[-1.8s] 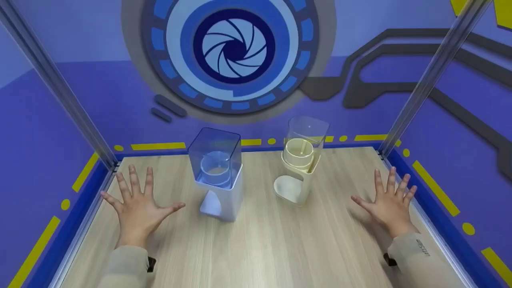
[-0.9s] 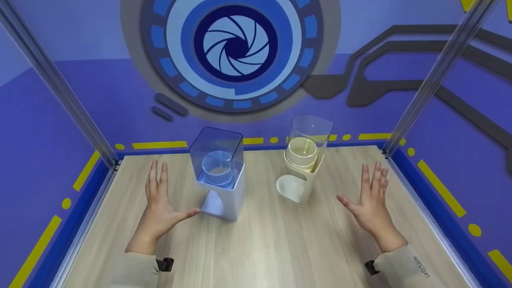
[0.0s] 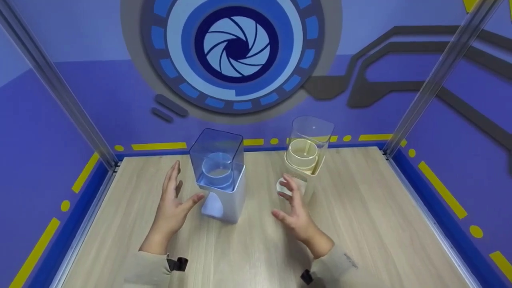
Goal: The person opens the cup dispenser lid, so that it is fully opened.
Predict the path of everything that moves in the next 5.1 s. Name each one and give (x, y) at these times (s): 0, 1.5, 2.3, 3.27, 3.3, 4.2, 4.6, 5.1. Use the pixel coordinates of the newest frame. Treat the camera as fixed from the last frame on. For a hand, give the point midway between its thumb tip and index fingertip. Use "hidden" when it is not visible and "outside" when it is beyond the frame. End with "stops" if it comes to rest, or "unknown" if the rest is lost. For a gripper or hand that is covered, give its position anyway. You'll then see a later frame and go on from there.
light blue cup dispenser base: (222, 191) (222, 192) (224, 196) (227, 200) (228, 200) (234, 202) (236, 203) (239, 206)
blue translucent square lid: (217, 156) (217, 157) (221, 160) (224, 164) (224, 163) (233, 165) (235, 165) (237, 170)
left hand: (194, 180) (208, 179) (206, 180) (216, 188) (216, 188) (218, 188) (220, 191) (219, 186)
right hand: (280, 194) (238, 190) (243, 193) (251, 199) (251, 199) (249, 194) (251, 189) (253, 191)

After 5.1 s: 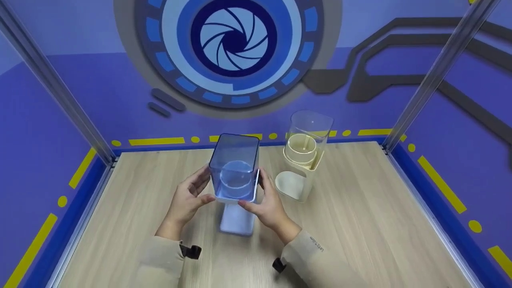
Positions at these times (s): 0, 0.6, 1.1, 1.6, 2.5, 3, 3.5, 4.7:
light blue cup dispenser base: (237, 202) (240, 210) (245, 212) (241, 213) (240, 215) stops
blue translucent square lid: (235, 165) (236, 174) (241, 175) (237, 177) (237, 178) (233, 180) (232, 184) (232, 184)
left hand: (217, 181) (216, 177) (229, 178) (221, 182) (221, 189) (222, 192) (228, 204) (230, 208)
right hand: (251, 186) (251, 194) (256, 196) (262, 188) (252, 193) (251, 190) stops

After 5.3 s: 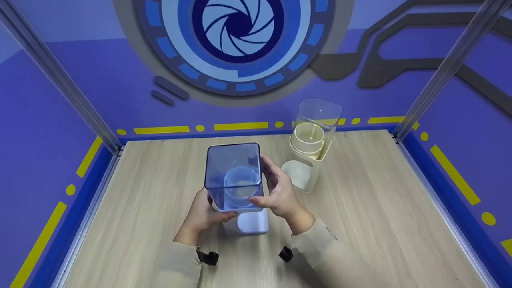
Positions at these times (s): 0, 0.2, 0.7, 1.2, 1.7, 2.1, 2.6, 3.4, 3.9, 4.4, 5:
light blue cup dispenser base: (243, 208) (243, 208) (243, 207) (243, 207) (243, 207) (242, 207) (243, 207) (243, 206) (240, 204) (226, 190) (198, 176)
blue translucent square lid: (234, 175) (238, 173) (256, 158) (282, 156) (312, 158) (321, 176) (334, 188) (366, 177) (369, 174) (370, 173) (373, 171)
left hand: (236, 198) (236, 197) (234, 195) (234, 196) (234, 196) (234, 196) (234, 196) (233, 196) (230, 192) (214, 181) (185, 171)
right hand: (257, 179) (258, 176) (273, 165) (296, 167) (323, 169) (334, 183) (346, 196) (376, 189) (380, 186) (381, 184) (383, 183)

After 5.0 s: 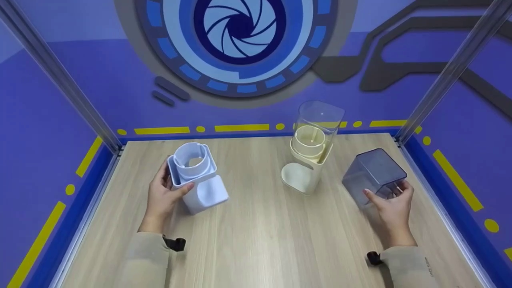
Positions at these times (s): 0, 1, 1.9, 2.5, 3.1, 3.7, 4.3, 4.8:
light blue cup dispenser base: (197, 178) (179, 176) stops
left hand: (185, 173) (167, 172) (154, 169) (171, 166) (228, 153) (274, 144) (300, 136) (300, 139)
right hand: (384, 187) (386, 189) (403, 180) (397, 158) (353, 148) (331, 143) stops

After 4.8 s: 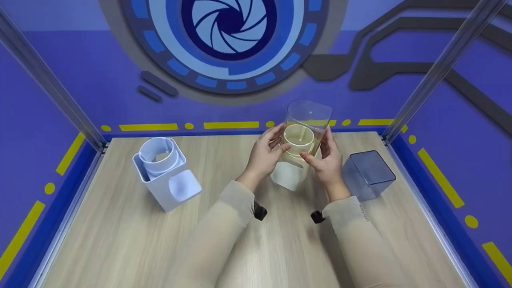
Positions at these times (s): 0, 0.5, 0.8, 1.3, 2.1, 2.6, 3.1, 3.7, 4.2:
cream cup dispenser base: (295, 158) (295, 163) (296, 168) (297, 177) (297, 178) (298, 180) (298, 181) (299, 184) (303, 189)
clear rounded dispenser lid: (306, 124) (306, 129) (308, 134) (309, 142) (309, 143) (311, 143) (312, 143) (314, 146) (313, 155)
left hand: (290, 137) (289, 144) (289, 148) (290, 151) (292, 156) (298, 159) stops
right hand: (317, 141) (311, 148) (313, 149) (313, 155) (331, 147) (324, 149) (317, 147) (319, 148) (325, 152)

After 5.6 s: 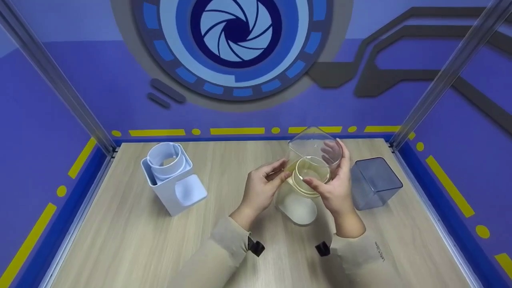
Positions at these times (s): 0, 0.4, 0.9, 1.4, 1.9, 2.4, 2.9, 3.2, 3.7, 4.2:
cream cup dispenser base: (304, 191) (304, 191) (301, 190) (296, 194) (288, 205) (284, 209) stops
clear rounded dispenser lid: (314, 154) (314, 154) (310, 155) (304, 163) (295, 173) stops
left hand: (291, 169) (291, 172) (288, 176) (287, 184) (278, 196) (280, 204) stops
right hand: (320, 160) (319, 158) (315, 156) (308, 162) (301, 173) (298, 175) (300, 175) (299, 173) (300, 172) (294, 179)

